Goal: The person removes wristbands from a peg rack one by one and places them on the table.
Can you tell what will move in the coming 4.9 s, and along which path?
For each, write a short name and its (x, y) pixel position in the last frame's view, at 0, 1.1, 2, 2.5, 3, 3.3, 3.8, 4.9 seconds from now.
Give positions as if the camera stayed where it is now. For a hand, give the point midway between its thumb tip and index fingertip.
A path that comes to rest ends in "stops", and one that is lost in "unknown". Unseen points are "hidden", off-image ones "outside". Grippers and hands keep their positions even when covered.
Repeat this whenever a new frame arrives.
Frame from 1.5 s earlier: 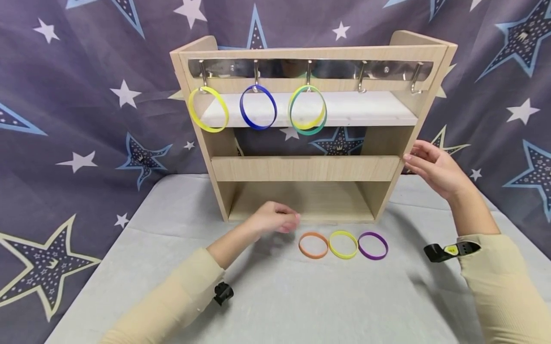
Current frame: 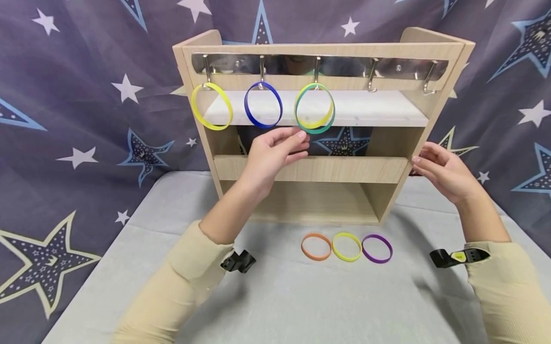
green wristband: (315, 110) (319, 110) (329, 114) (325, 144) (318, 159) (316, 167) (311, 188) (293, 221)
left hand: (300, 134) (304, 126) (307, 118) (304, 144) (296, 158) (294, 167) (289, 182) (275, 215)

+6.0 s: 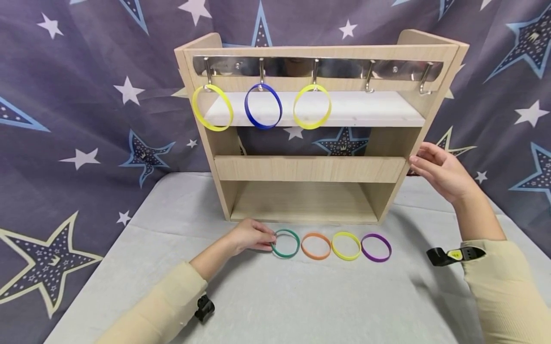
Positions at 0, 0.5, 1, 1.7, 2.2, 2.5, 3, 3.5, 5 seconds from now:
left hand: (270, 238) (268, 237) (272, 217) (292, 175) (296, 142) (299, 131) (303, 125) stops

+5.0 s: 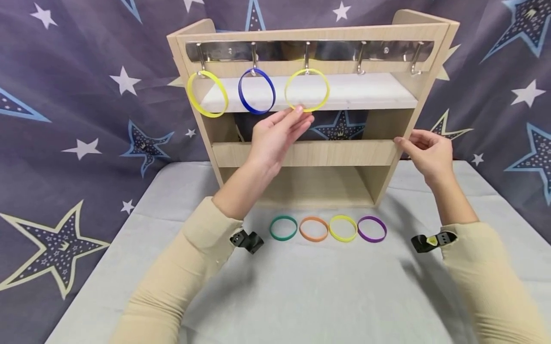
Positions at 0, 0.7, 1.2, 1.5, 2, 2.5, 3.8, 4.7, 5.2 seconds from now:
yellow wristband: (307, 91) (310, 96) (304, 94) (305, 83) (304, 110) (290, 144) (262, 190) (255, 220) (255, 228)
left hand: (298, 109) (297, 122) (290, 116) (291, 106) (285, 119) (272, 148) (245, 188) (241, 215) (241, 223)

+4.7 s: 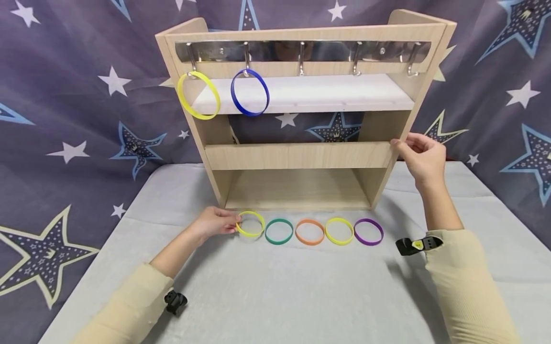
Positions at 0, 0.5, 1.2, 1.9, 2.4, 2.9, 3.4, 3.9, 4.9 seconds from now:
yellow wristband: (250, 224) (250, 233) stops
left hand: (236, 219) (236, 227) (233, 227) (243, 187) (252, 153) (236, 116) (235, 109) (244, 109) (233, 97)

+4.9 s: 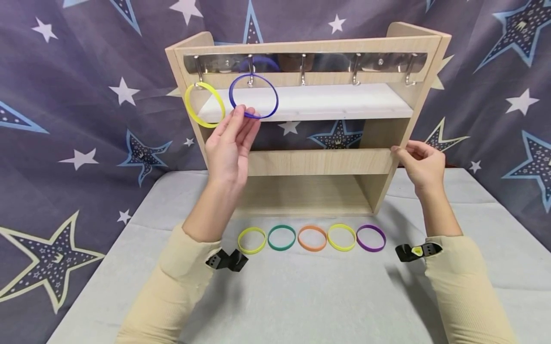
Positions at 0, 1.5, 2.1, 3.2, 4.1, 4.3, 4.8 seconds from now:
blue wristband: (254, 97) (230, 147) (221, 166) (226, 208) (219, 218) (221, 225) (223, 239)
left hand: (237, 107) (214, 151) (208, 170) (213, 205) (207, 215) (209, 221) (211, 233)

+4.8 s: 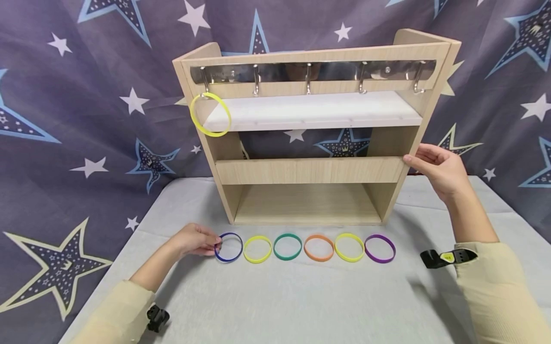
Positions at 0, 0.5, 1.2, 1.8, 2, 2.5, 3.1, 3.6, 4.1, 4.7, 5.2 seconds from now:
yellow wristband: (211, 115) (211, 115) (211, 115) (211, 115) (211, 115) (211, 115) (210, 114) (208, 102) (191, 105) (209, 133) (231, 178)
left hand: (217, 241) (215, 243) (213, 230) (219, 196) (220, 186) (211, 151) (201, 128) (195, 115) (177, 110) (190, 133) (214, 173)

